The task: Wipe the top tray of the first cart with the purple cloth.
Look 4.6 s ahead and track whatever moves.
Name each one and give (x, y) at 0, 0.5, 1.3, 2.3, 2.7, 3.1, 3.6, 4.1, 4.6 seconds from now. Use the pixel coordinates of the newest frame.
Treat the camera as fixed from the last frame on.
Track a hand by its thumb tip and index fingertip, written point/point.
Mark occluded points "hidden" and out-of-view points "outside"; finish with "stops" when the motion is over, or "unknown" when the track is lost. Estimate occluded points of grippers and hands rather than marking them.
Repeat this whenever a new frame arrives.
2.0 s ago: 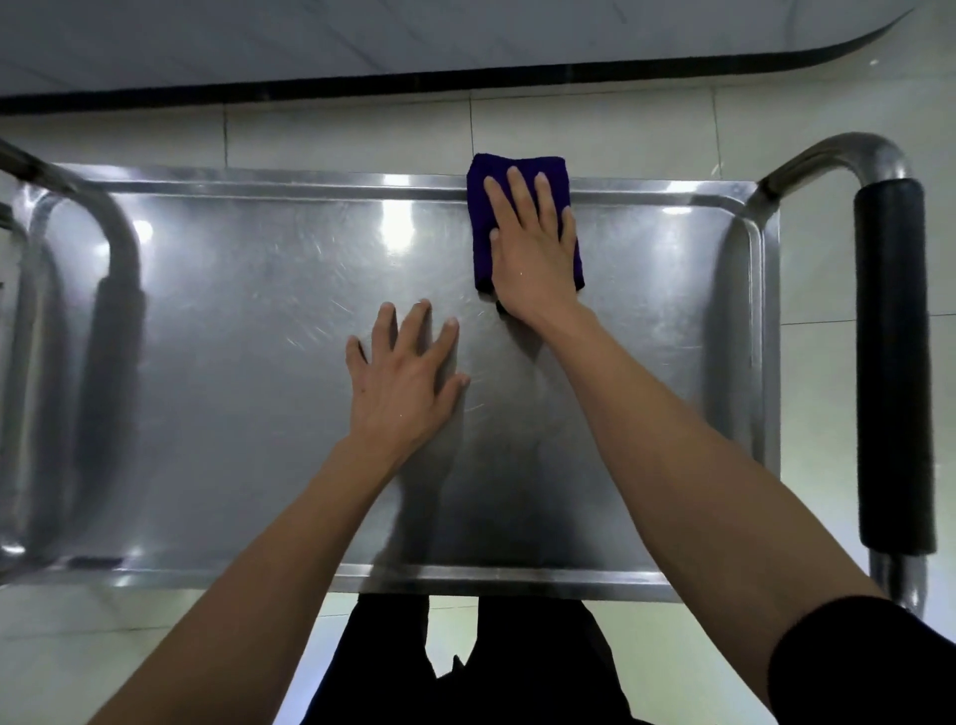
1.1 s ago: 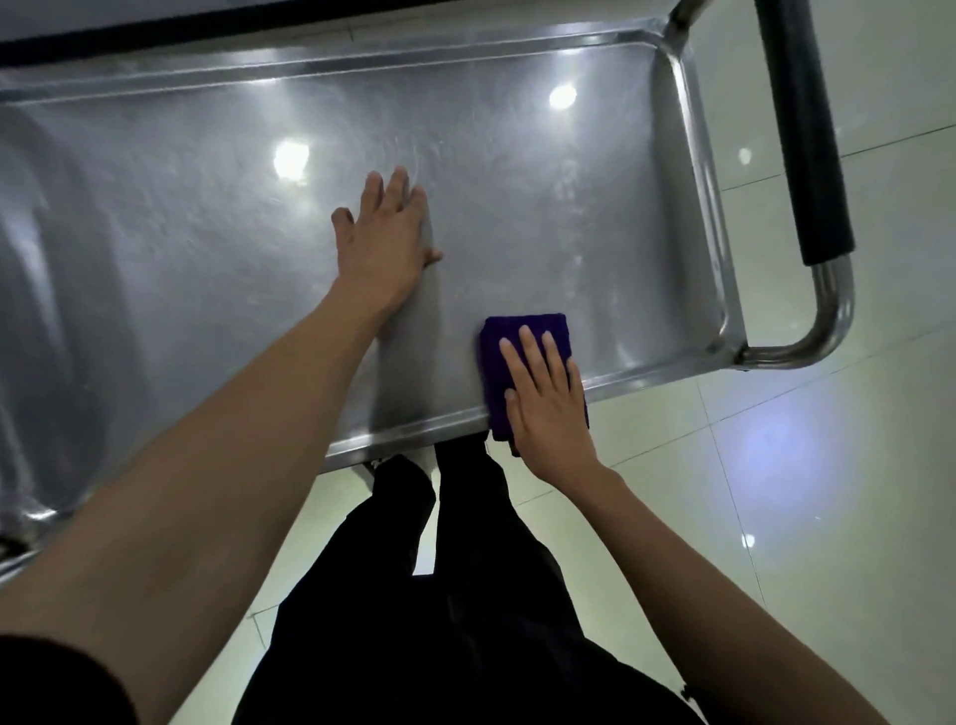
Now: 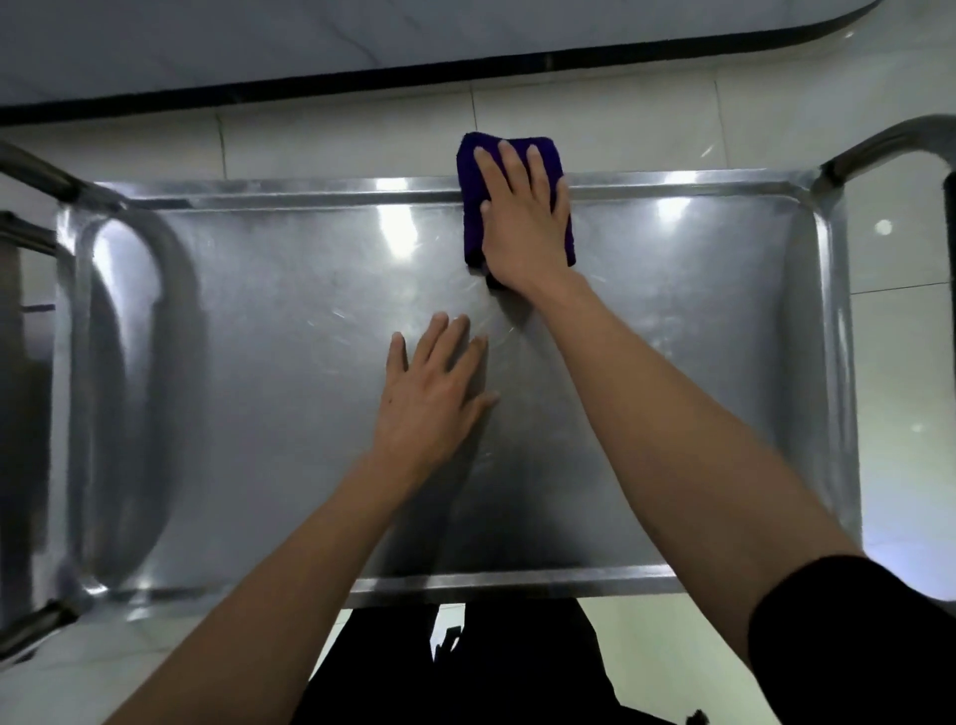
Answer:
purple cloth: (515, 202) (502, 356) (487, 571) (436, 223) (428, 420) (420, 577) (396, 489) (353, 234) (337, 332)
left hand: (490, 390)/(472, 333) (421, 409)/(421, 352) (416, 416)/(400, 353) (380, 409)/(366, 353) (340, 457)/(341, 402) (339, 460)/(341, 406) (313, 444)/(302, 396) (311, 443)/(306, 393) (278, 456)/(277, 393)
right hand: (492, 208)/(487, 151) (479, 364)/(480, 310) (468, 573)/(476, 517) (412, 234)/(412, 177) (403, 430)/(408, 376) (400, 586)/(411, 531) (374, 495)/(377, 441) (326, 243)/(323, 185) (312, 345)/(309, 289)

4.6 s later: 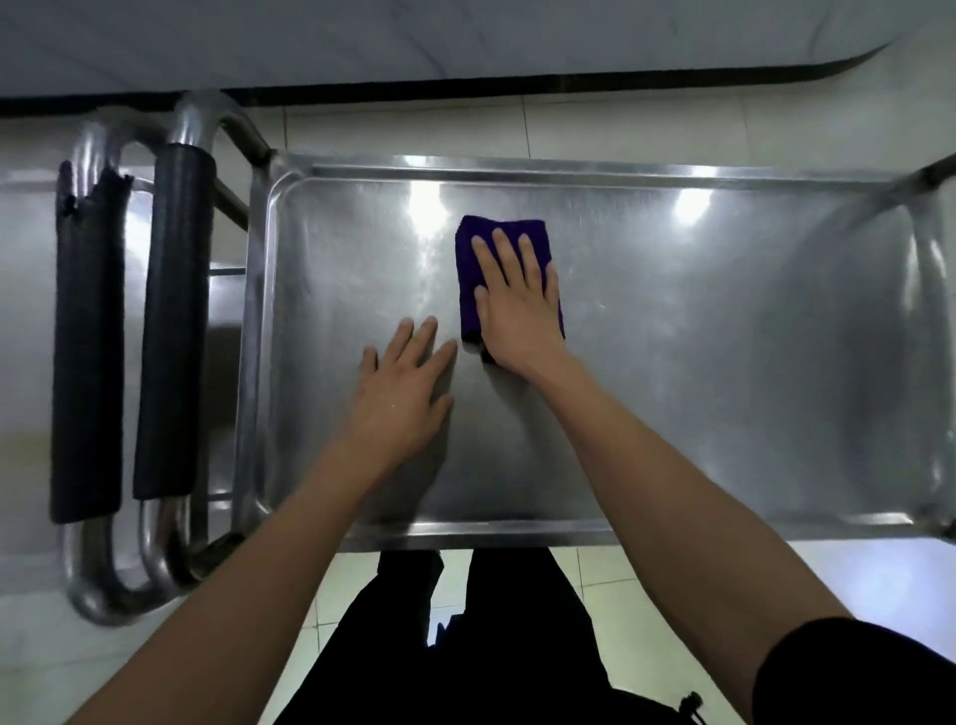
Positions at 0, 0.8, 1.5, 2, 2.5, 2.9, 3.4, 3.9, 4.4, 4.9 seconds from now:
purple cloth: (508, 281) (500, 507) (443, 204) (434, 276) (430, 443) (435, 514) (418, 490) (404, 306) (357, 179) (339, 310)
left hand: (448, 394)/(447, 336) (425, 394)/(415, 339) (405, 391)/(393, 337) (382, 388)/(370, 329) (348, 436)/(349, 392) (358, 493)/(350, 455) (333, 523)/(336, 493) (354, 411)/(356, 385) (379, 403)/(370, 387) (360, 469)/(346, 446)
right hand: (485, 291)/(486, 241) (477, 517)/(488, 461) (419, 211)/(419, 160) (409, 286)/(407, 235) (412, 458)/(405, 403) (418, 542)/(401, 487) (406, 509)/(389, 459) (389, 314)/(378, 272) (343, 179)/(331, 137) (324, 322)/(298, 281)

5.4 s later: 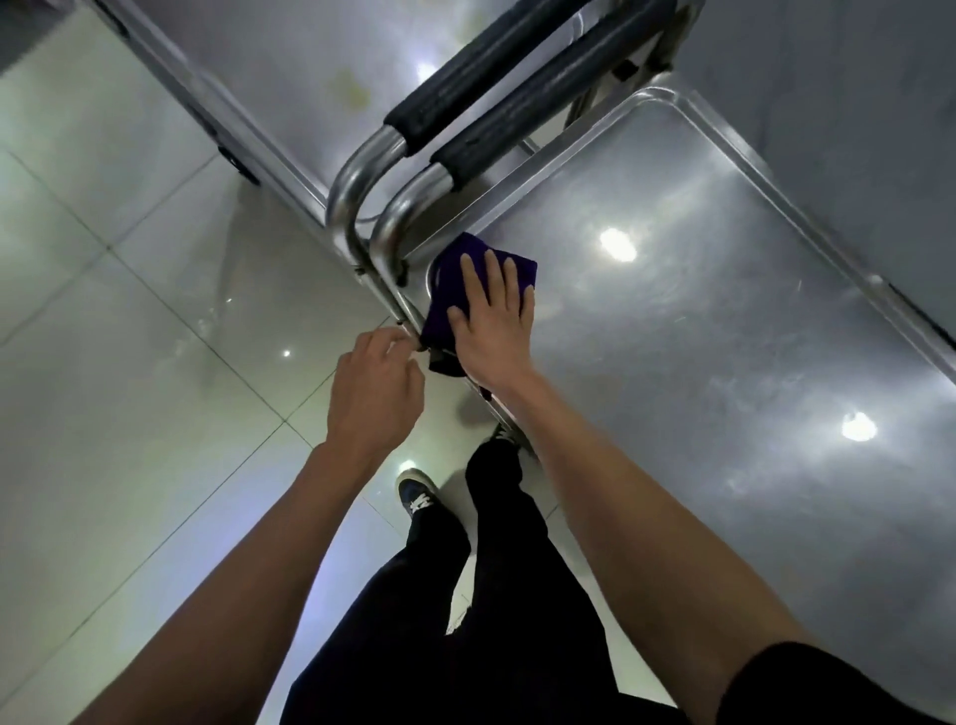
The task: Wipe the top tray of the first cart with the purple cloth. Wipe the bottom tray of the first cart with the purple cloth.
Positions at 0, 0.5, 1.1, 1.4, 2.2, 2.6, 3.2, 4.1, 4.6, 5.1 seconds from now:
purple cloth: (480, 300) (491, 266) (645, 137) (649, 158) (571, 395) (520, 479) (424, 541) (487, 358) (477, 339) (466, 324)
left hand: (404, 369)/(410, 353) (423, 343)/(431, 330) (550, 249)/(547, 241) (555, 255)/(552, 247) (479, 344)/(499, 329) (411, 430)/(434, 408) (342, 469)/(369, 445) (426, 356)/(437, 344) stops
right hand: (454, 309)/(468, 260) (476, 266)/(488, 221) (635, 127)/(654, 94) (637, 153)/(653, 118) (537, 376)/(583, 352) (497, 481)/(528, 443) (419, 545)/(456, 517) (492, 358)/(508, 344) (471, 339)/(487, 317) (465, 328)/(470, 304)

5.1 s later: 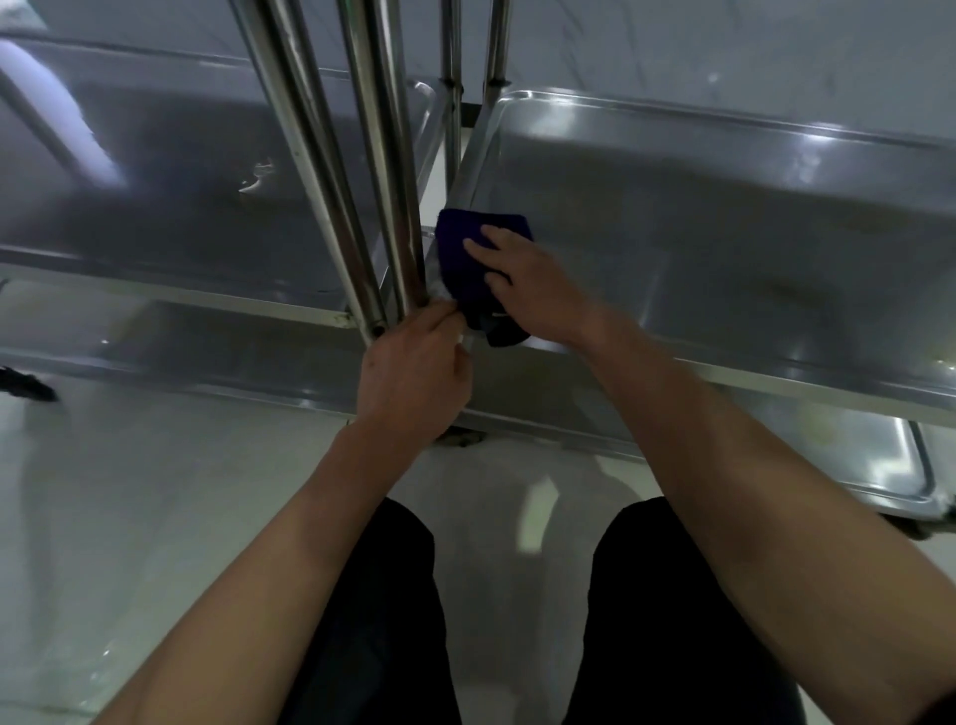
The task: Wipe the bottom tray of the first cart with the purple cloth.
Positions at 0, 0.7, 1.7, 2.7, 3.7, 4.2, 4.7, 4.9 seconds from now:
purple cloth: (487, 272) (737, 315) (587, 261) (724, 268) (669, 241) (504, 207) (677, 225) (779, 252)
left hand: (449, 346)/(464, 324) (658, 322)/(642, 316) (506, 311)/(491, 313) (657, 311)/(637, 308) (540, 294)/(513, 287) (537, 295)/(506, 284) (652, 308)/(639, 307) (732, 359)/(690, 342)
right hand: (492, 272)/(473, 238) (741, 316)/(732, 278) (574, 255)/(569, 221) (722, 260)/(716, 227) (660, 233)/(653, 205) (496, 196)/(482, 171) (673, 216)/(668, 190) (775, 244)/(774, 217)

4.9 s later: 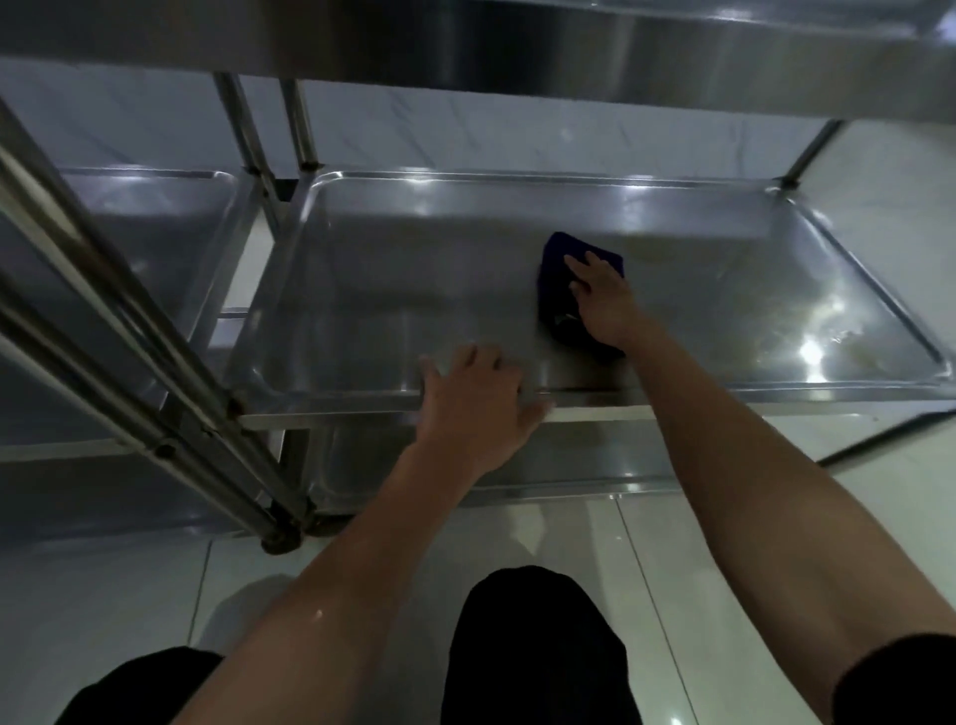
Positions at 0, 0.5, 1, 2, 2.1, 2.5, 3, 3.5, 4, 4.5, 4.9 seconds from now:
purple cloth: (581, 287) (611, 356) (599, 354) (692, 344) (702, 344) (732, 341) (903, 340) (827, 327) (626, 298) (706, 302) (878, 318)
left hand: (544, 398)/(512, 387) (537, 408)/(510, 377) (526, 406)/(503, 377) (632, 371)/(614, 373) (632, 370)/(613, 374) (695, 361)/(681, 360) (782, 357)/(757, 355) (711, 340)/(702, 329) (607, 341)/(605, 335) (675, 337)/(656, 339) (776, 343)/(748, 340)
right hand: (574, 282)/(571, 258) (617, 356)/(605, 325) (607, 357)/(596, 322) (683, 340)/(670, 305) (694, 340)/(681, 305) (724, 337)/(711, 303) (904, 338)/(890, 314) (818, 320)/(807, 289) (616, 294)/(601, 264) (699, 296)/(688, 267) (875, 309)/(866, 283)

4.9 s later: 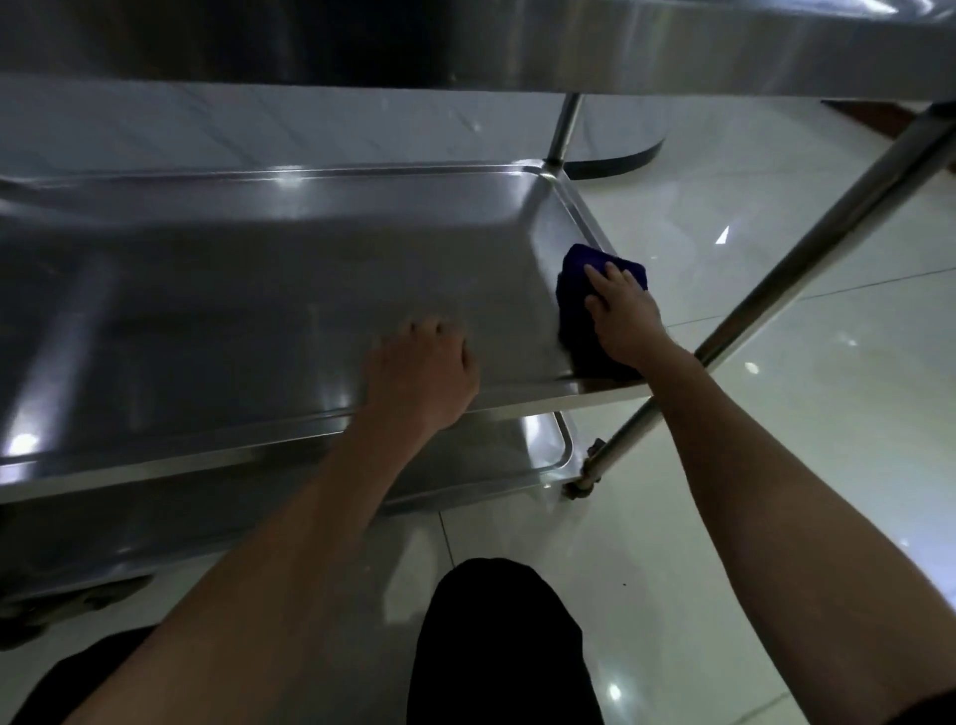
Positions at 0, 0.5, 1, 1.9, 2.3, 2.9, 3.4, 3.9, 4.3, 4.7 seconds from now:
purple cloth: (602, 303) (574, 295) (319, 281) (512, 264) (582, 284) (613, 357) (538, 381) (360, 400) (291, 409) (301, 430)
left hand: (463, 347)/(454, 345) (410, 349)/(410, 328) (250, 362)/(263, 358) (457, 349)/(450, 351) (462, 353)/(458, 348) (454, 358)/(460, 349) (357, 379)/(385, 364) (244, 393)/(274, 371) (191, 390)/(231, 364) (156, 447)/(191, 426)
right hand: (592, 294)/(591, 267) (561, 286)/(561, 259) (297, 277)/(289, 249) (497, 258)/(497, 233) (572, 280)/(568, 254) (606, 351)/(603, 321) (512, 385)/(527, 347) (314, 418)/(343, 362) (246, 455)/(278, 380) (275, 490)/(285, 425)

